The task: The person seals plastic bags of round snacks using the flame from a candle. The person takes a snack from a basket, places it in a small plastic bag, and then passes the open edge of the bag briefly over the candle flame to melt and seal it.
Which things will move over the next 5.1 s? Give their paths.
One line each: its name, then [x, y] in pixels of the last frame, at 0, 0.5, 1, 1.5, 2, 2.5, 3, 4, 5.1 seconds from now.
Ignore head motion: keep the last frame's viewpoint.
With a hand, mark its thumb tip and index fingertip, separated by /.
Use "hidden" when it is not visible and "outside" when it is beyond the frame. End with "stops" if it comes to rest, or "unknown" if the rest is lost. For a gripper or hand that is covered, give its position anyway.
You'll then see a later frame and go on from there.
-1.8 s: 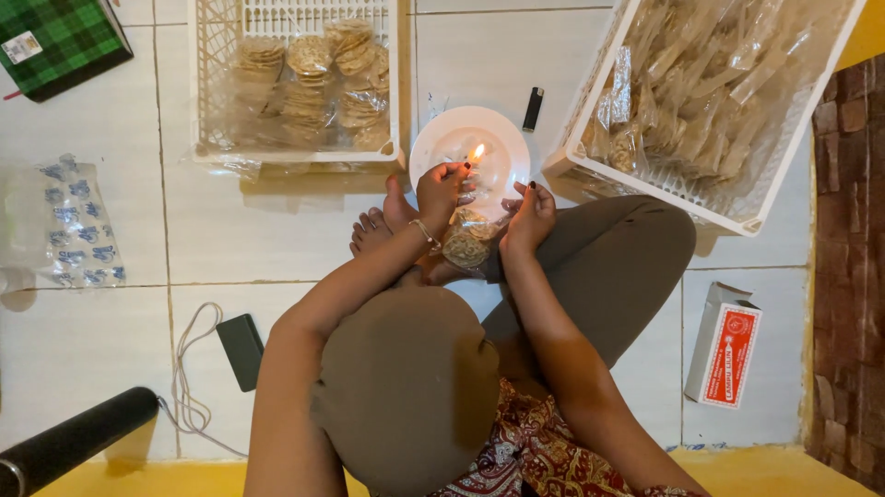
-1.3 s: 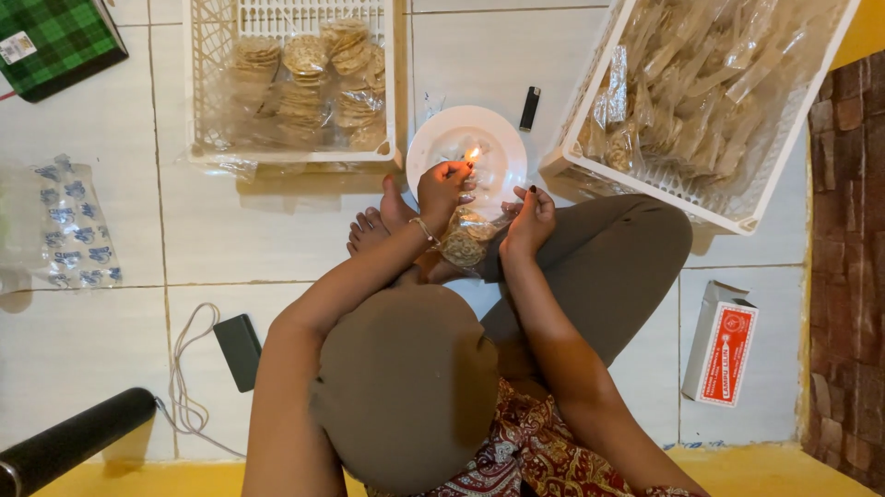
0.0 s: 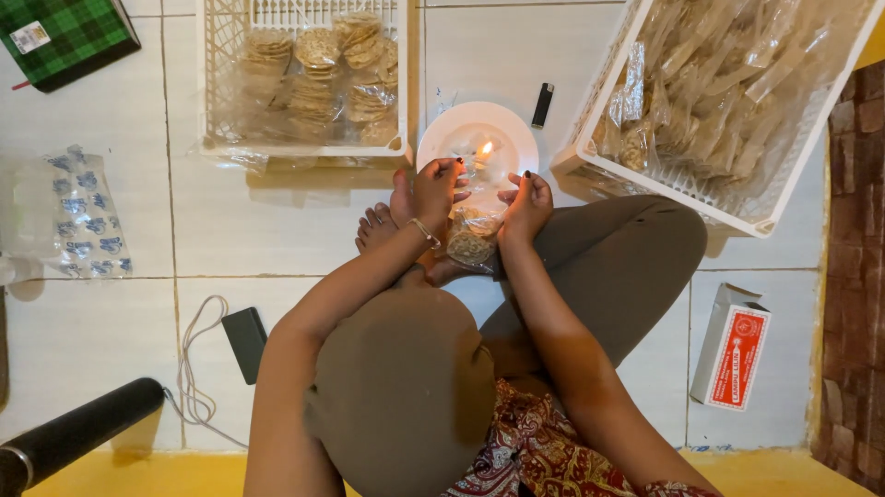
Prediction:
left hand: [460, 160]/[460, 163] [461, 160]/[461, 162] [462, 161]/[462, 162] [456, 160]/[456, 163] [449, 161]/[450, 165] [440, 163]/[440, 164] [433, 167]/[434, 170] [450, 182]/[445, 174] [457, 184]/[459, 185]
right hand: [529, 175]/[529, 175] [530, 176]/[530, 176] [530, 174]/[531, 175] [525, 170]/[525, 170] [520, 166]/[519, 166] [514, 163]/[514, 162] [504, 163]/[505, 161] [509, 193]/[510, 180] [505, 190]/[509, 189]

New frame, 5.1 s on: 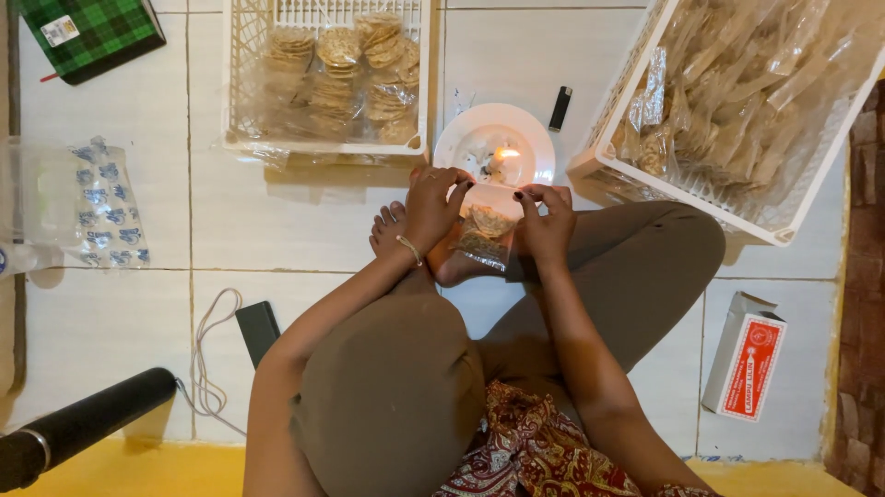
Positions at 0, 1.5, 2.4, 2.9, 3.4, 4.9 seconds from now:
small clear plastic bag of round snacks: [487, 231] [492, 220] [495, 219] [508, 218] [512, 219] [504, 207]
left hand: [470, 185]/[472, 186] [472, 207]/[468, 207] [487, 208]/[484, 208] [492, 207]/[484, 210] [494, 208]/[486, 211] [490, 199]/[485, 202]
right hand: [518, 192]/[522, 192] [517, 214]/[517, 210] [508, 213]/[505, 213] [538, 208]/[533, 208] [547, 204]/[541, 206] [520, 214]/[515, 208]

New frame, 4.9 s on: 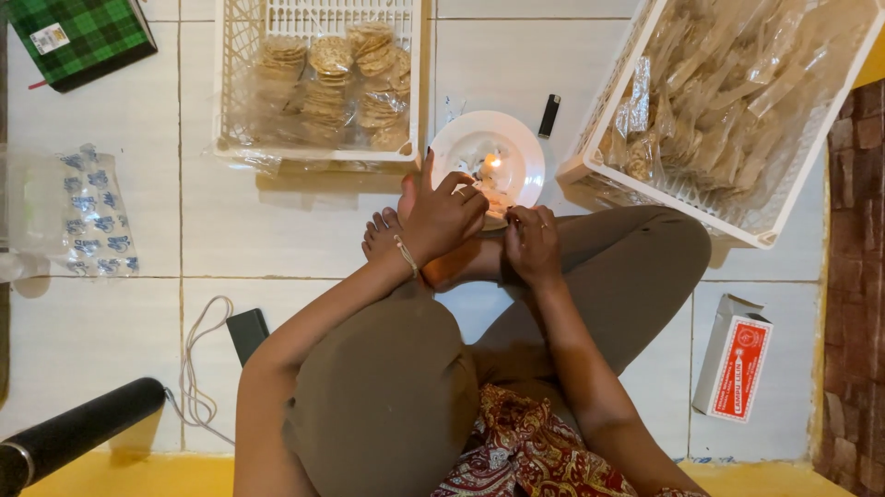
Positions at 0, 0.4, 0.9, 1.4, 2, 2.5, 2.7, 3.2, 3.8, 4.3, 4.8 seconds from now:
small clear plastic bag of round snacks: [496, 210] [499, 220] [515, 218] [548, 222] [506, 208] [492, 224] [494, 224] [495, 221] [488, 230] stops
left hand: [483, 202]/[478, 205] [472, 189]/[469, 193] [457, 181]/[457, 185] [494, 209]/[500, 170] [494, 209]/[485, 215] [489, 213]/[482, 219] [490, 216]/[482, 220] [476, 211]/[477, 215] [470, 214]/[469, 216] [462, 218]/[466, 224] [484, 237]/[484, 220]
right hand: [512, 217]/[508, 211] [530, 221]/[532, 227] [560, 220]/[562, 228] [583, 227]/[590, 237] [529, 228]/[535, 205] [501, 224]/[498, 222] [506, 223]/[504, 222] [587, 219]/[584, 217] [512, 223]/[511, 217] [515, 224]/[517, 218] [499, 230]/[500, 220]

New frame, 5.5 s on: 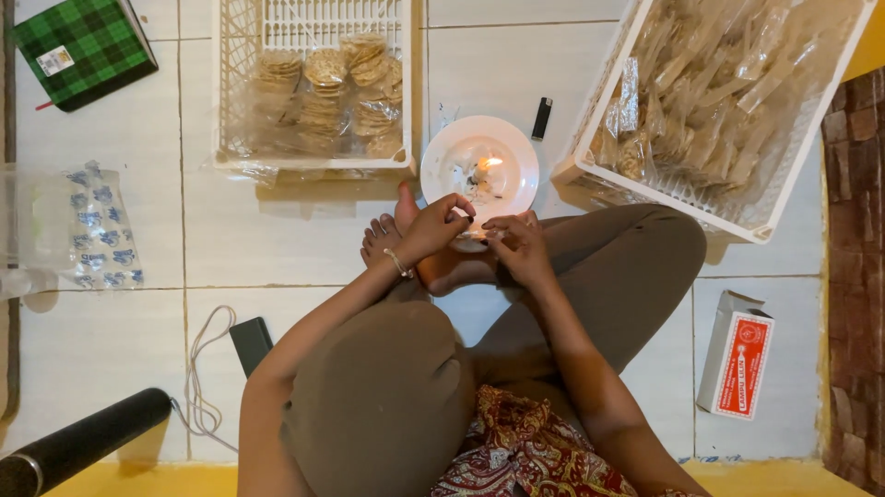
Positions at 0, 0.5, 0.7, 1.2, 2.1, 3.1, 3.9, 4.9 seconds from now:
small clear plastic bag of round snacks: [473, 236] [476, 230] [483, 232] [480, 234] [480, 243] [478, 233] [480, 208] [481, 201]
left hand: [463, 225]/[471, 215] [474, 232]/[474, 215] [480, 225]/[472, 223] [472, 228]/[475, 221] [474, 224]/[478, 218] [473, 199]/[471, 200] [473, 182]/[473, 183] [471, 178]/[471, 181]
right hand: [487, 239]/[484, 227] [491, 232]/[488, 229] [492, 230]/[490, 227] [489, 224]/[488, 221] [498, 215]/[509, 185] [494, 193]/[494, 196] [509, 170]/[505, 169] [501, 162]/[500, 161]

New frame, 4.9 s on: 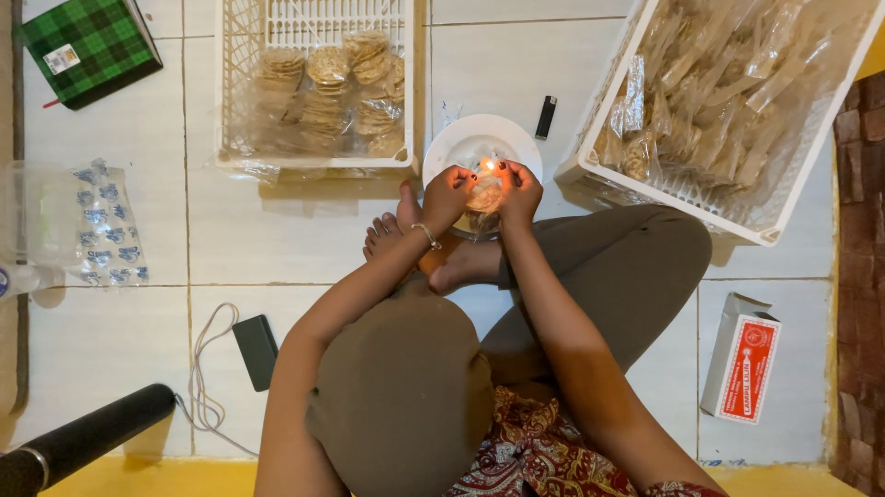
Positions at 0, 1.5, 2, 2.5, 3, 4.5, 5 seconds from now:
small clear plastic bag of round snacks: [484, 202] [498, 226] [496, 227] [498, 227] [498, 223] [479, 208] [480, 204]
left hand: [474, 178]/[475, 180] [494, 211]/[491, 214] [493, 213]/[490, 216] [491, 213]/[488, 214] [483, 206]/[486, 205] [471, 185]/[473, 182] [467, 176]/[471, 176]
right hand: [505, 162]/[504, 160] [500, 232]/[506, 217] [499, 230]/[505, 218] [500, 224]/[510, 218] [507, 215]/[518, 208] [498, 174]/[496, 177] [498, 164]/[498, 169]

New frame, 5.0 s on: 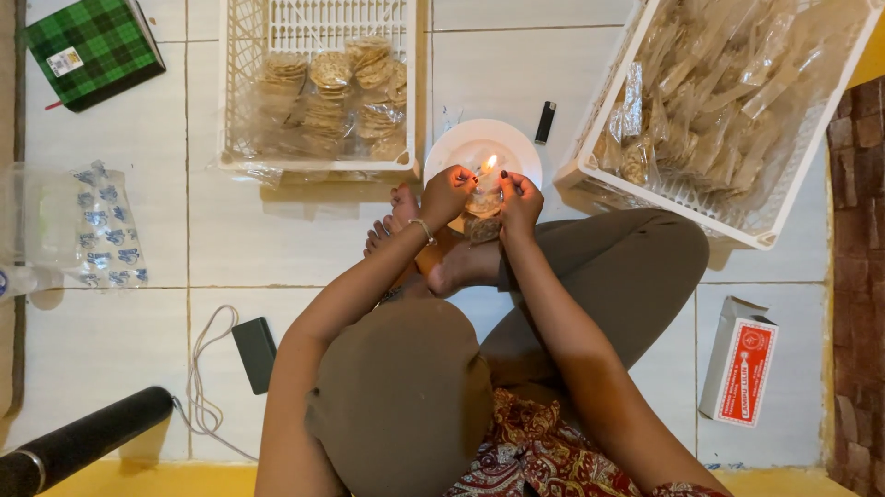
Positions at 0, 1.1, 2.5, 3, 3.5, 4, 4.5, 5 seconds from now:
small clear plastic bag of round snacks: [484, 210] [478, 214] [495, 229] [496, 237] [496, 240] [496, 237] stops
left hand: [472, 183]/[475, 183] [466, 186]/[468, 186] [488, 212]/[492, 212] [493, 221]/[492, 222] [493, 221]/[490, 222] [484, 220]/[487, 218] stops
right hand: [503, 171]/[502, 175] [497, 173]/[496, 178] [498, 248]/[517, 194] [506, 240]/[508, 231] [500, 234]/[506, 229] [504, 233]/[521, 220] [508, 230]/[528, 203] [494, 233]/[509, 210]

